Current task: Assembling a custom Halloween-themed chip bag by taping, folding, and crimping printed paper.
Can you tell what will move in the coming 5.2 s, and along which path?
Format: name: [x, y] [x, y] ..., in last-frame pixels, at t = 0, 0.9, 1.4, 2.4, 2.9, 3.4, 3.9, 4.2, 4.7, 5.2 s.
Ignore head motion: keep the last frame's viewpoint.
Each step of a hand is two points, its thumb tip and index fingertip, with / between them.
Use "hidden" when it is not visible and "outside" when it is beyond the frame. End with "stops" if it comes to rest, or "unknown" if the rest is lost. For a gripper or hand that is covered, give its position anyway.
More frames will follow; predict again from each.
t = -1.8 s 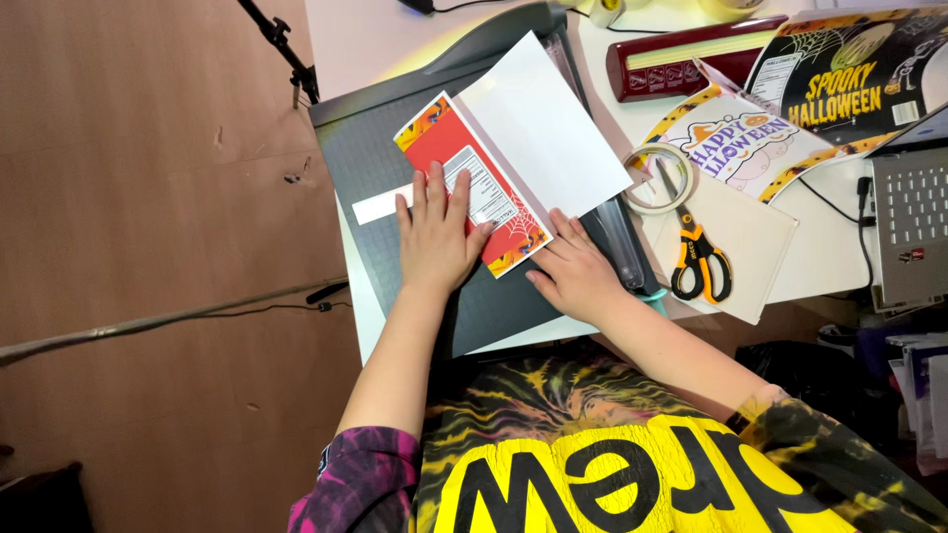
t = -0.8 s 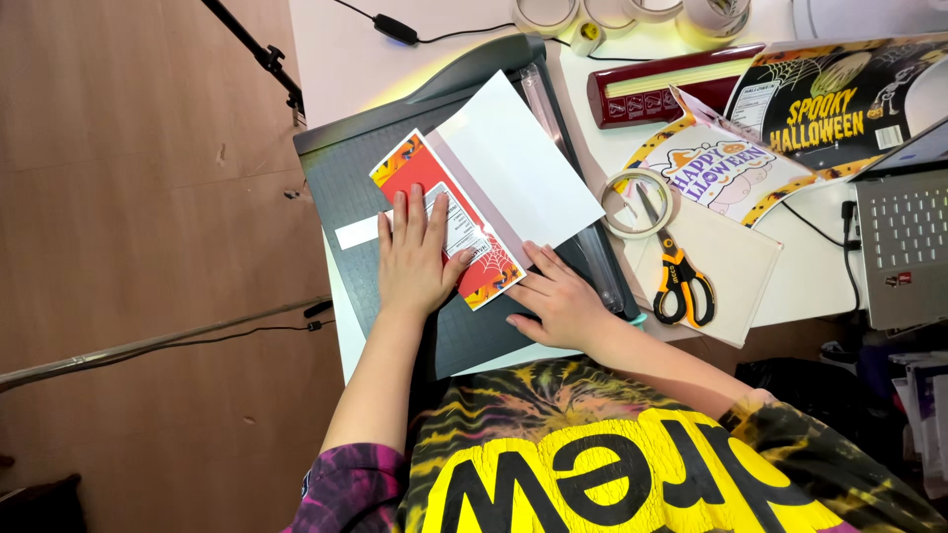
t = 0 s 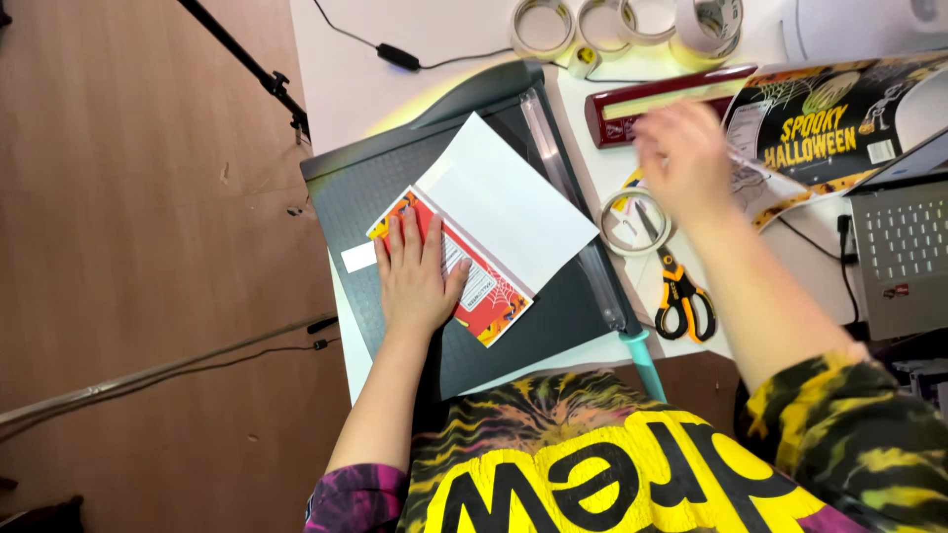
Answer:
red Halloween printed paper: [477, 230] [496, 255] stops
white double-sided tape roll: [709, 21] [709, 21] outside [574, 306] [545, 334] [547, 340] [547, 357] [545, 361] [549, 361] [538, 349]
left hand: [468, 261]/[437, 216] [458, 260]/[428, 215] [469, 257]/[439, 217] [482, 287]/[459, 250] [519, 366]/[518, 335] [527, 379]/[527, 364] [530, 399]/[533, 390] [535, 400]/[532, 393] [529, 400]/[533, 389] [524, 396]/[528, 388]
right hand: [637, 145]/[634, 130] [643, 38]/[640, 45] [674, 40]/[674, 39] [591, 299]/[561, 304] [550, 341]/[530, 336] [561, 339]/[540, 346] [562, 345]/[553, 364] [556, 351]/[556, 372] [560, 349]/[560, 372] [567, 346]/[548, 355]

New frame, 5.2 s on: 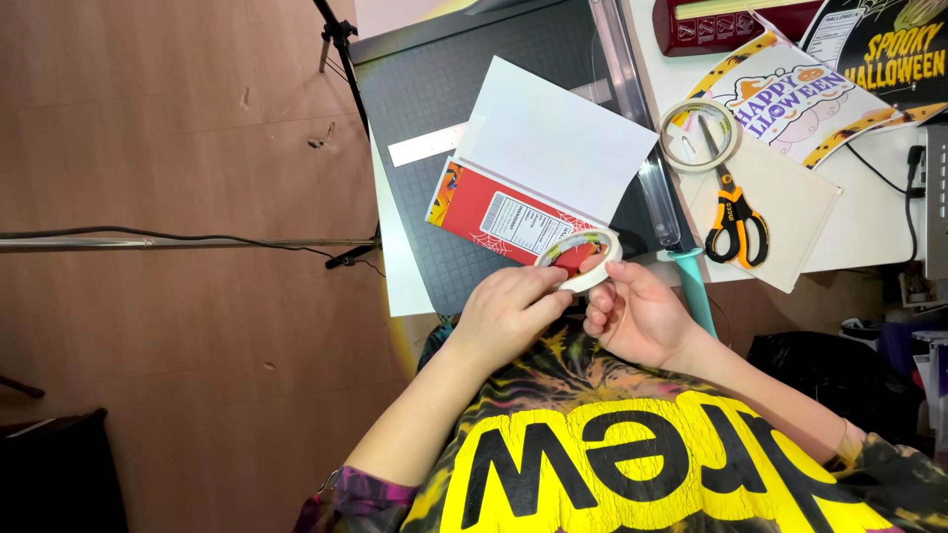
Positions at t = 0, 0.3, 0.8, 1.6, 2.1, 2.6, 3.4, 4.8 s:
red Halloween printed paper: [539, 167] [539, 167] [539, 167] [539, 167] [539, 168] [538, 173] [511, 177] [511, 172]
white double-sided tape roll: [578, 261] [639, 275] [599, 302] [661, 253] [691, 234] [704, 222] [617, 192] [557, 210]
left hand: [566, 301]/[570, 293] [542, 299]/[509, 241] [565, 293]/[570, 280] [553, 267]/[534, 246] [553, 265]/[547, 228] [511, 247]/[495, 201] [503, 248]/[479, 213] [479, 302]/[492, 277]
right hand: [609, 259]/[587, 269] [632, 255]/[608, 295] [585, 279]/[603, 252] [605, 255]/[607, 245] [632, 243]/[647, 230] [644, 224]/[673, 208] [555, 210]/[574, 193] [500, 229]/[512, 219]

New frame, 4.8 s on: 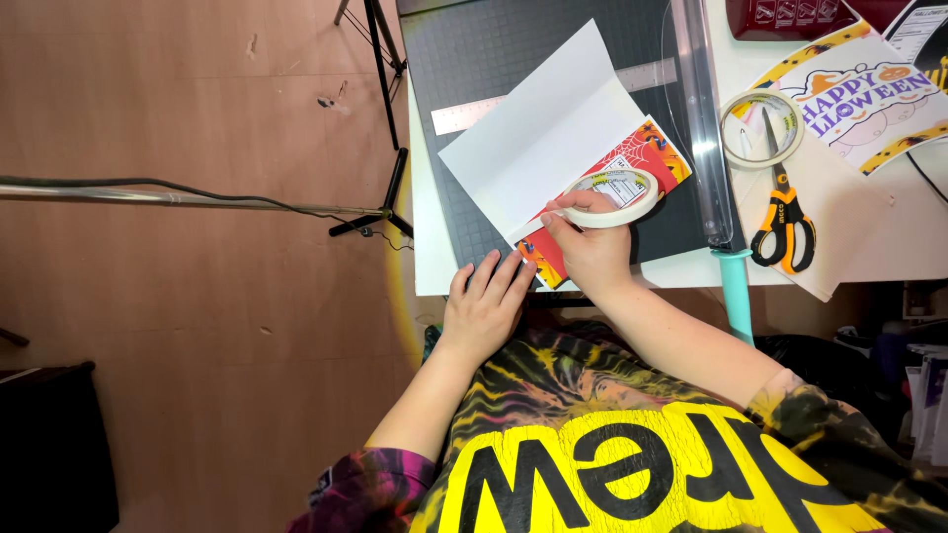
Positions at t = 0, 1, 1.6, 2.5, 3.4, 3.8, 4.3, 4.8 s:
white double-sided tape roll: [610, 198] [644, 150] [716, 99] [683, 131] [685, 135] [682, 134] [683, 132] [690, 130]
left hand: [515, 288]/[534, 264] [519, 285]/[531, 265] [515, 286]/[532, 266] [516, 287]/[530, 267] [517, 288]/[530, 267] [517, 290]/[531, 268] [519, 287]/[532, 267] [541, 287]/[542, 259]
right hand: [545, 213]/[560, 203] [594, 186]/[584, 167] [633, 135]/[648, 118] stops

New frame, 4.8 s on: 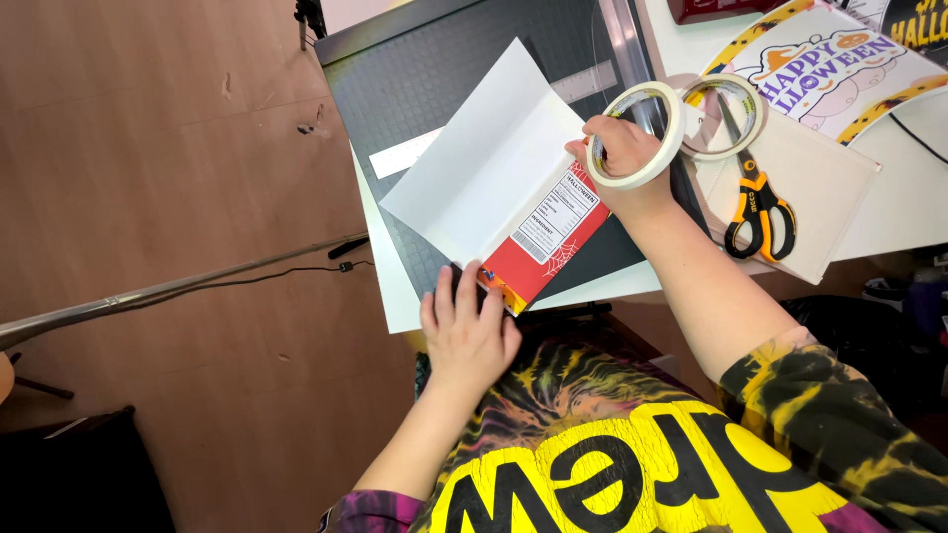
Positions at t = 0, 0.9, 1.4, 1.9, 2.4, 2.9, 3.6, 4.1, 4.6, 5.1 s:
red Halloween printed paper: [502, 176] [502, 176] [502, 176] [497, 185] [455, 210] stops
white double-sided tape roll: [635, 135] [629, 139] [631, 144] [632, 145] [592, 147] [609, 115] [590, 117] [623, 140] [512, 162] [512, 163]
left hand: [504, 315]/[501, 287] [531, 312]/[495, 253] [535, 270]/[509, 226] [492, 287]/[479, 255] [561, 259]/[529, 205] [582, 250]/[530, 190] [579, 239]/[524, 182] [502, 233]/[489, 207] [527, 216]/[483, 182] [532, 212]/[515, 182]
right hand: [573, 142]/[587, 130] [571, 147]/[582, 132] [573, 144]/[586, 132] [565, 154]/[576, 137] [528, 183]/[540, 152] [548, 164]/[552, 151] [541, 160]/[541, 151] [554, 165]/[553, 154] [558, 179]/[535, 160] [763, 222]/[780, 187]

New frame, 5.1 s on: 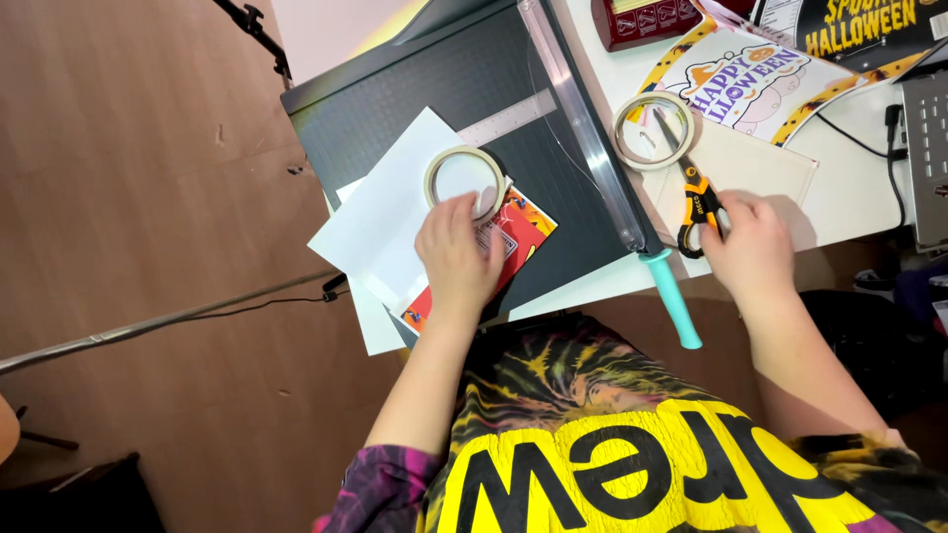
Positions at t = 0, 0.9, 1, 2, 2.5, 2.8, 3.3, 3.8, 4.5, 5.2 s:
red Halloween printed paper: [430, 227] [430, 227] [430, 227] [430, 227] [430, 227] [430, 227] [430, 227] [430, 227] [430, 227] [457, 240]
white double-sided tape roll: [464, 185] [453, 211] [452, 211] [435, 213] [420, 213] [502, 174] [661, 167] stops
orange and black scissors: [695, 187] [645, 278] [587, 295] [568, 259] [699, 206] [726, 189] [715, 186] stops
white tape roll with cardboard core: [653, 130] [628, 109] [619, 97] [624, 62] stops
left hand: [488, 228]/[468, 202] [483, 235]/[490, 209] [481, 237]/[491, 213] [473, 235]/[481, 217] [463, 241]/[474, 206] [531, 211]/[548, 183] [683, 203]/[685, 185] [515, 275]/[495, 240] [420, 335]/[400, 307] [420, 329]/[382, 297]
right hand: [711, 221]/[723, 188] [689, 320]/[637, 278] [632, 316]/[613, 298] [604, 271]/[589, 277] [699, 242]/[700, 205] [732, 229]/[736, 194] [731, 213]/[738, 186] [487, 278]/[476, 247] [476, 288]/[480, 235] [487, 346]/[496, 343]

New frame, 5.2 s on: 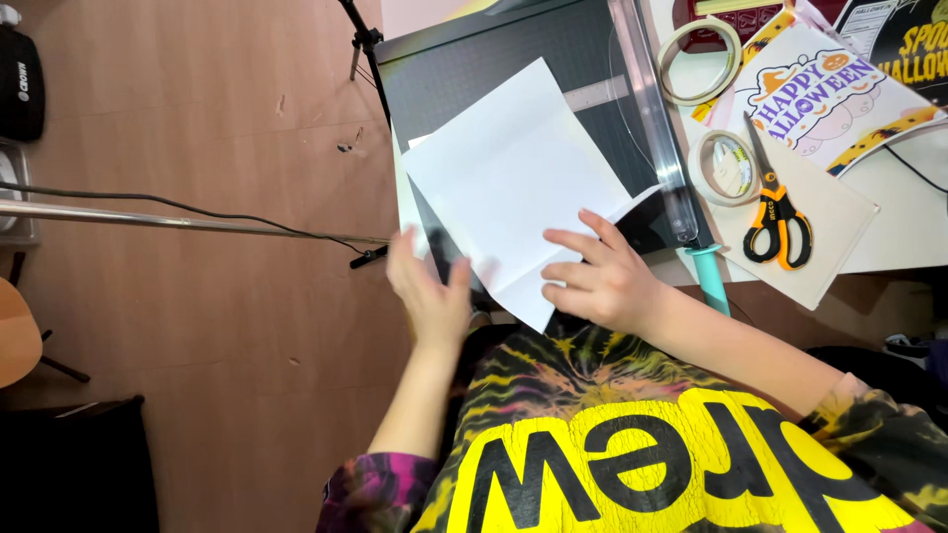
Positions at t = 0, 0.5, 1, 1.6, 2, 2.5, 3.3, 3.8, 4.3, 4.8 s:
red Halloween printed paper: [518, 195] [536, 195] [508, 170] [536, 163] [535, 159] [533, 151] [534, 147] [501, 141] [479, 162] [515, 157]
white tape backing strip: hidden [483, 258] [518, 251] [565, 241] [563, 237] [564, 230] [566, 223] [643, 159] [779, 118] [757, 106]
left hand: [475, 268]/[443, 233] [428, 222]/[413, 221] [461, 274]/[453, 264] [497, 261]/[494, 258] [495, 254]/[493, 253] [502, 252]/[498, 249] [503, 249]/[499, 247] [438, 245]/[433, 241] [425, 256]/[402, 248] [479, 257]/[464, 233]
right hand: [540, 289]/[546, 292] [594, 281]/[600, 295] [587, 237]/[578, 233] [534, 263]/[528, 258] [536, 260]/[527, 253] [539, 253]/[534, 256] [537, 242]/[535, 246] [696, 140]/[693, 139] [825, 141]/[829, 114] [541, 255]/[535, 255]

